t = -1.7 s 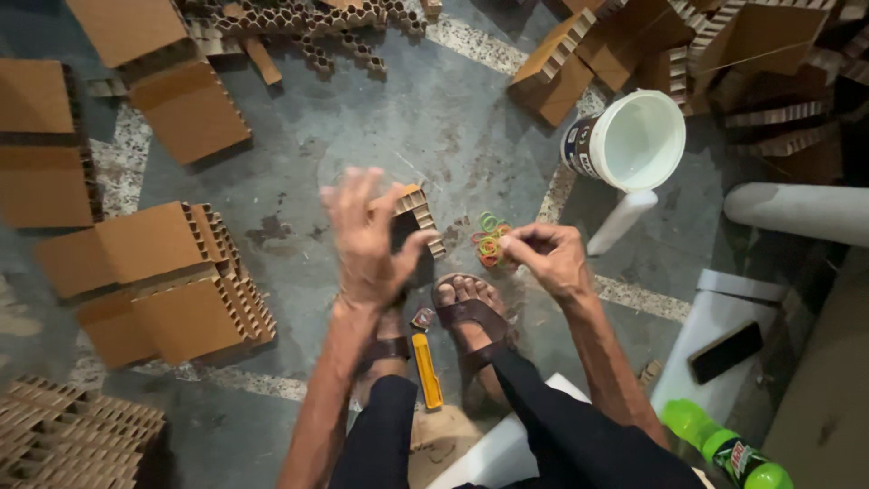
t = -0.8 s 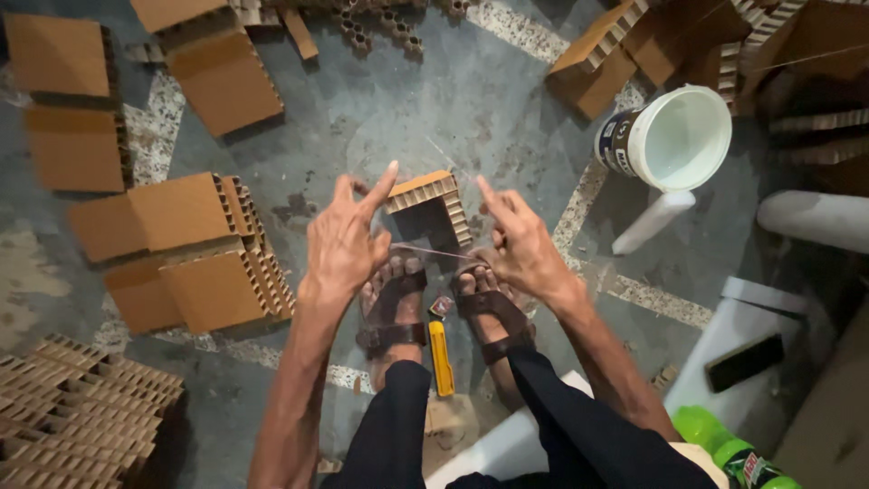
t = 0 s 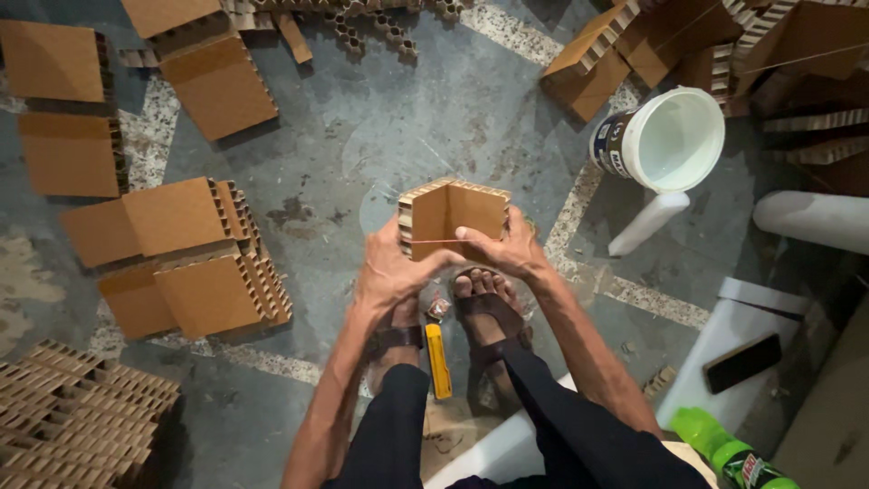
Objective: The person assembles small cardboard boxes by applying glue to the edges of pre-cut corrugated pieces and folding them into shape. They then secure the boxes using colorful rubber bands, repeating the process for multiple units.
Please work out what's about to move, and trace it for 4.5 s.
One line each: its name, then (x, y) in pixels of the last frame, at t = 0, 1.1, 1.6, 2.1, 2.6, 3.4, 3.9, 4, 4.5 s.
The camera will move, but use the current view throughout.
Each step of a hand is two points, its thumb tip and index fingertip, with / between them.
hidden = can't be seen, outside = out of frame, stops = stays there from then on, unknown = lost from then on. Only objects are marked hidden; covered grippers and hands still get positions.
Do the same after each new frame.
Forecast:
folded honeycomb cardboard piece: (452, 217) (468, 224) (472, 225) (456, 210) (441, 211) outside hidden hidden hidden
folded honeycomb cardboard piece: (198, 49) (198, 49) (198, 49) (198, 49) (177, 13) (329, 122) (400, 198) (406, 204) (444, 178)
red rubber band: (437, 242) (451, 233) (456, 232) (459, 214) (451, 195) hidden hidden hidden hidden
left hand: (447, 242)/(430, 213) outside/(649, 485) (546, 465)/(577, 421) (244, 86)/(172, 84) (219, 86)/(191, 96) (330, 184)/(317, 139) (368, 243)/(375, 191) (381, 251)/(375, 200) (431, 189)/(433, 161)
right hand: (463, 234)/(472, 211) (478, 231)/(482, 224) (481, 235)/(483, 228) (476, 225)/(475, 205) (481, 202)/(481, 211) outside (445, 179)/(412, 150) (450, 208)/(433, 186) (450, 209)/(457, 170)

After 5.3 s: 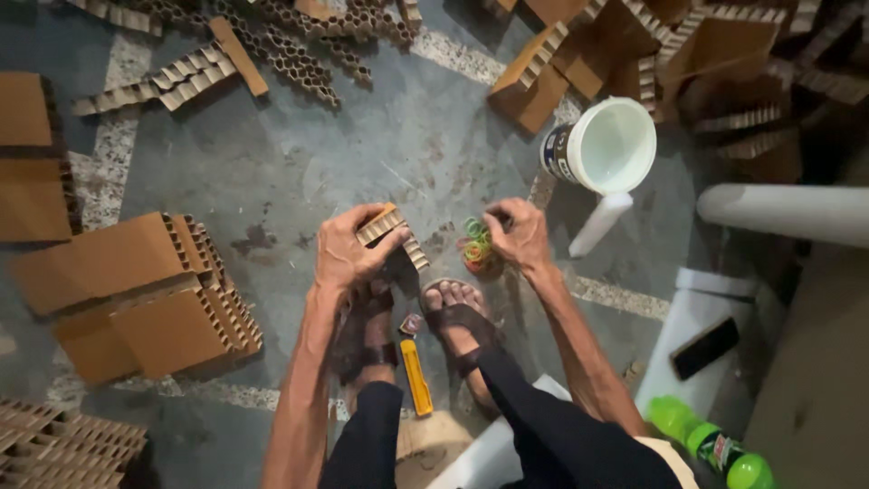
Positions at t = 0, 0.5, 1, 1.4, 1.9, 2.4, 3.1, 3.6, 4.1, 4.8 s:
folded honeycomb cardboard piece: (392, 232) (393, 232) (379, 235) (379, 235) (402, 227) (415, 235) (397, 238) hidden hidden hidden
folded honeycomb cardboard piece: (30, 156) (30, 156) (30, 156) (30, 156) (30, 156) (30, 156) (30, 156) (30, 156) (30, 156) outside
yellow-green rubber band: hidden hidden (442, 261) (393, 280) (404, 263) (420, 258) (399, 220) hidden hidden hidden
left hand: (404, 230)/(385, 206) (404, 233)/(384, 209) (446, 274)/(432, 246) (329, 265)/(348, 204) (367, 248)/(366, 235) (402, 254)/(392, 240) (366, 291)/(326, 264) (190, 355)/(76, 381) (24, 293)/outside (46, 213)/outside
right hand: (484, 216)/(485, 211) (484, 224)/(488, 219) (454, 258)/(456, 253) (462, 271)/(442, 232) (431, 269)/(424, 220) (430, 256)/(432, 242) (435, 224)/(441, 223) (458, 172)/(443, 154) (423, 277)/(414, 265) (426, 267)/(420, 247)

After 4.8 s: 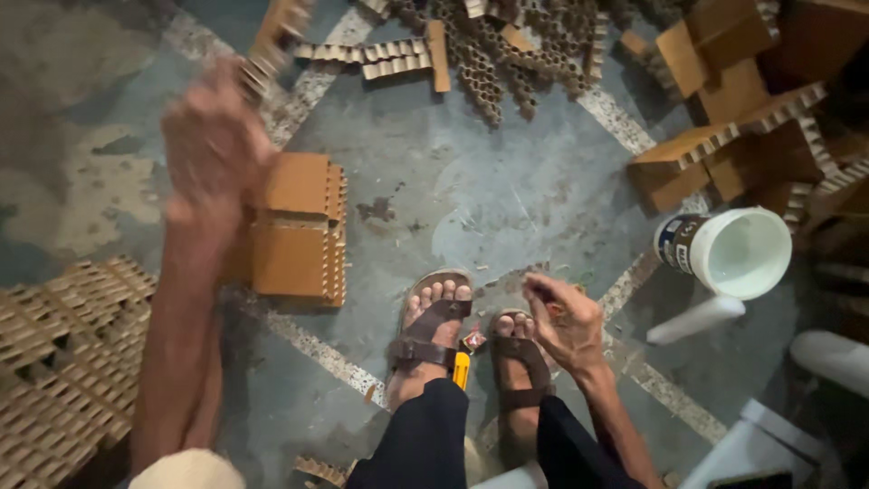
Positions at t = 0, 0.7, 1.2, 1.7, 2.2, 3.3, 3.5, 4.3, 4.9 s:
folded honeycomb cardboard piece: (269, 54) (515, 240) (503, 233) (508, 237) (508, 238) (500, 236) (492, 245) (514, 257) (482, 244)
yellow-green rubber band: hidden hidden hidden hidden hidden (488, 275) (484, 284) (509, 281) (485, 260)
left hand: (268, 131)/(245, 85) (485, 239)/(504, 215) (517, 243)/(494, 216) (515, 242)/(492, 218) (515, 246)/(490, 218) (432, 251)/(472, 200) (437, 254)/(472, 211) (497, 268)/(489, 256) (469, 260)/(462, 259)
right hand: (530, 294)/(533, 274) (514, 273)/(531, 243) (531, 238)/(516, 215) (579, 265)/(583, 259) (569, 271)/(577, 268) (540, 287)/(556, 227) (513, 289)/(526, 223) (520, 278)/(525, 274) (509, 274)/(516, 258)

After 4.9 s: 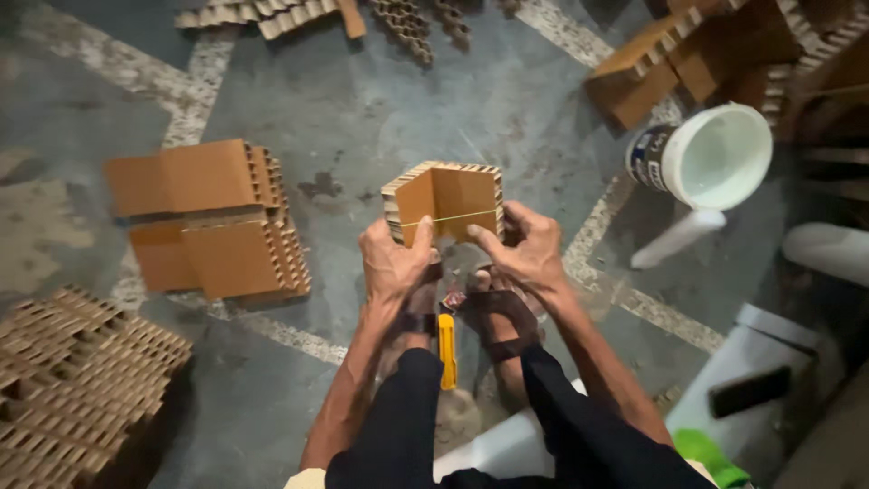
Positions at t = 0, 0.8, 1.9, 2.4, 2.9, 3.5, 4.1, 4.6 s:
folded honeycomb cardboard piece: (149, 221) (165, 217) (456, 198) (452, 202) (450, 200) (453, 202) (435, 204) (435, 204)
green rubber band: hidden hidden hidden hidden hidden hidden (469, 247) (477, 263)
left hand: (431, 221)/(425, 220) (195, 251)/(156, 259) (438, 201)/(439, 176) (465, 211)/(445, 177) (463, 211)/(443, 174) (467, 212)/(446, 170) (466, 263)/(459, 240) (484, 281)/(477, 244)
right hand: (476, 228)/(483, 210) (667, 149)/(688, 120) (466, 236)/(471, 198) (474, 205)/(455, 180) (542, 211)/(538, 194) (571, 215)/(579, 213) (495, 250)/(494, 242) (498, 268)/(499, 249)

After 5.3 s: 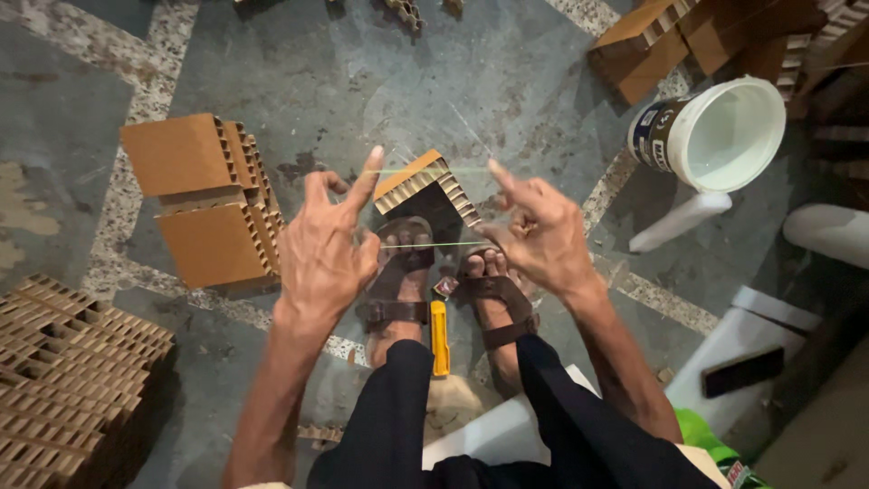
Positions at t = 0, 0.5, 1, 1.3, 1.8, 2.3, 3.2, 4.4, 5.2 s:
folded honeycomb cardboard piece: (426, 186) (437, 181) (464, 197) (462, 196) (467, 201) (468, 194) (441, 180) hidden hidden
green rubber band: (434, 244) (439, 229) (471, 210) (460, 200) (473, 206) (469, 206) (445, 190) hidden hidden
left hand: (367, 236)/(376, 150) (387, 218)/(401, 158) (424, 201)/(419, 197) (443, 218)/(435, 207) (445, 209)/(421, 173) (441, 208)/(421, 178) (424, 203)/(408, 188) (237, 227)/(219, 226) (242, 219)/(202, 210)
right hand: (482, 234)/(489, 170) (475, 229)/(471, 154) (478, 221)/(483, 184) (474, 208)/(475, 200) (475, 214)/(478, 209) (470, 213)/(479, 205) (470, 215)/(473, 205) (788, 97)/(758, 74) (533, 214)/(534, 193)

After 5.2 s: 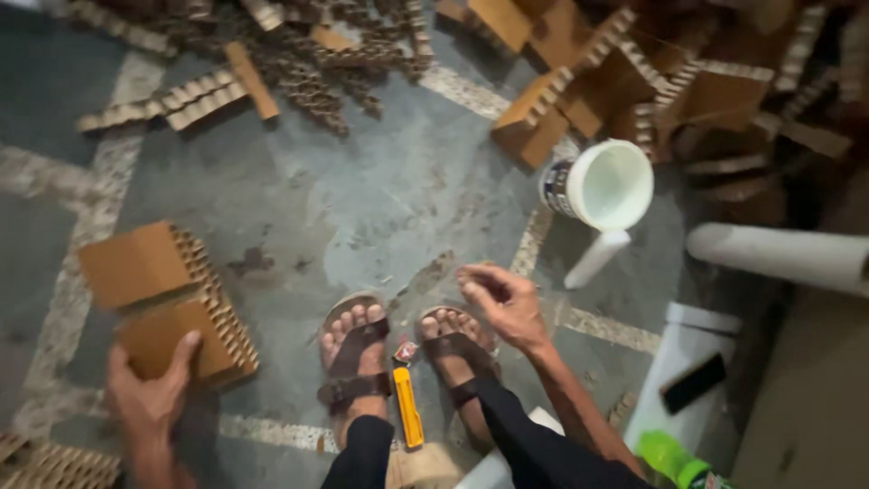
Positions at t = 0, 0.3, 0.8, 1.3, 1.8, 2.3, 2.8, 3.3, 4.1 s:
folded honeycomb cardboard piece: (156, 304) (169, 300) (198, 297) (305, 285) (388, 268) (415, 241) (441, 260) (428, 271) (418, 254)
white foam stick: (596, 258) (596, 258) (682, 283) (649, 188) (721, 187) (645, 232) (551, 309) (537, 290) (527, 332)
left hand: (193, 336)/(148, 334) (195, 340)/(141, 343) (193, 340)/(133, 343) (244, 338)/(235, 294) (288, 294)/(292, 262) (365, 284)/(371, 259) (398, 322)/(404, 291) (398, 339)/(397, 311) (396, 302)/(401, 276)
right hand: (474, 287)/(472, 267) (606, 268)/(557, 254) (686, 285)/(671, 277) (620, 193)/(636, 183) (693, 189)/(689, 192) (642, 239)/(626, 221) (488, 298)/(495, 277) (471, 289)/(484, 277) (473, 317)/(482, 303)

